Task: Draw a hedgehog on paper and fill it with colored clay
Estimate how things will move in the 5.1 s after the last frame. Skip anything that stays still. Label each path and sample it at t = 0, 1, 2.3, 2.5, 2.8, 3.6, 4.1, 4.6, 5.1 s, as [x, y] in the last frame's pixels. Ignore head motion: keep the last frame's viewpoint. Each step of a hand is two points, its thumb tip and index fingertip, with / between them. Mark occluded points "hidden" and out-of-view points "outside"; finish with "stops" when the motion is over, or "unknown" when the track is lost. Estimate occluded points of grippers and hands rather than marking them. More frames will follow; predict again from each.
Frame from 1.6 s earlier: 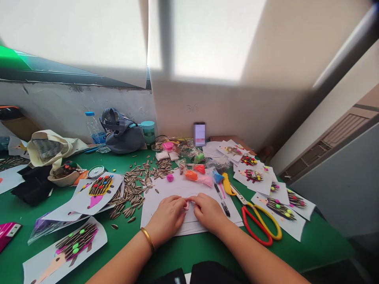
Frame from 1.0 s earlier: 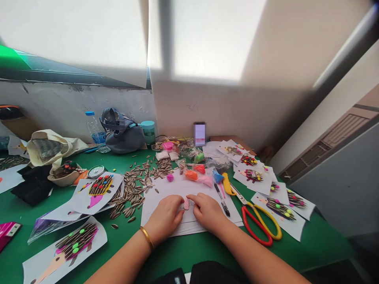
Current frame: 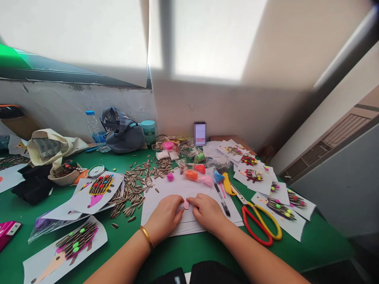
left hand: [181, 209]/[184, 205] [179, 208]/[183, 204] [183, 213]/[189, 205] [183, 212]/[189, 205] [185, 212]/[191, 206] [186, 213]/[192, 209] [186, 212]/[192, 209] [179, 208]/[187, 203] [178, 212]/[183, 199]
right hand: [196, 206]/[186, 200] [196, 207]/[185, 199] [197, 215]/[188, 209] [196, 216]/[187, 210] [200, 209]/[190, 205] [198, 208]/[188, 198] [196, 208]/[187, 201] [197, 212]/[186, 205] [197, 212]/[185, 203]

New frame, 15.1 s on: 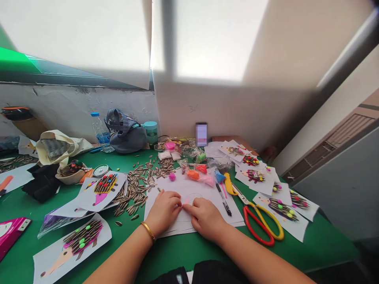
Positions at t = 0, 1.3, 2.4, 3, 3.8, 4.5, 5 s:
left hand: [180, 206]/[182, 208] [181, 205]/[180, 208] [180, 206]/[183, 208] [181, 206]/[182, 207] [180, 206]/[180, 208] [181, 206]/[181, 209] [175, 201]/[176, 203]

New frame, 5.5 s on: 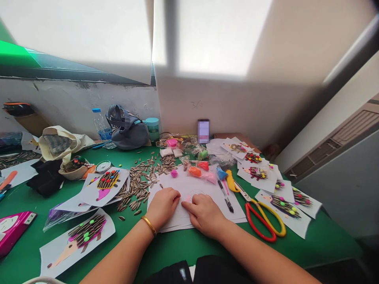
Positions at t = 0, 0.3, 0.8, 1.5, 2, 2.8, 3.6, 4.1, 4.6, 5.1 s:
left hand: [177, 198]/[180, 199] [177, 198]/[180, 199] [177, 197]/[180, 199] [182, 204]/[186, 203] [179, 203]/[186, 200] [178, 197]/[182, 195] [180, 198]/[182, 199] stops
right hand: [192, 212]/[183, 204] [195, 211]/[185, 205] [194, 212]/[184, 206] [197, 205]/[188, 198] [197, 205]/[188, 198] [202, 202]/[196, 188] [202, 202]/[197, 191] [193, 210]/[187, 202] [192, 212]/[185, 206] [190, 214]/[184, 209]

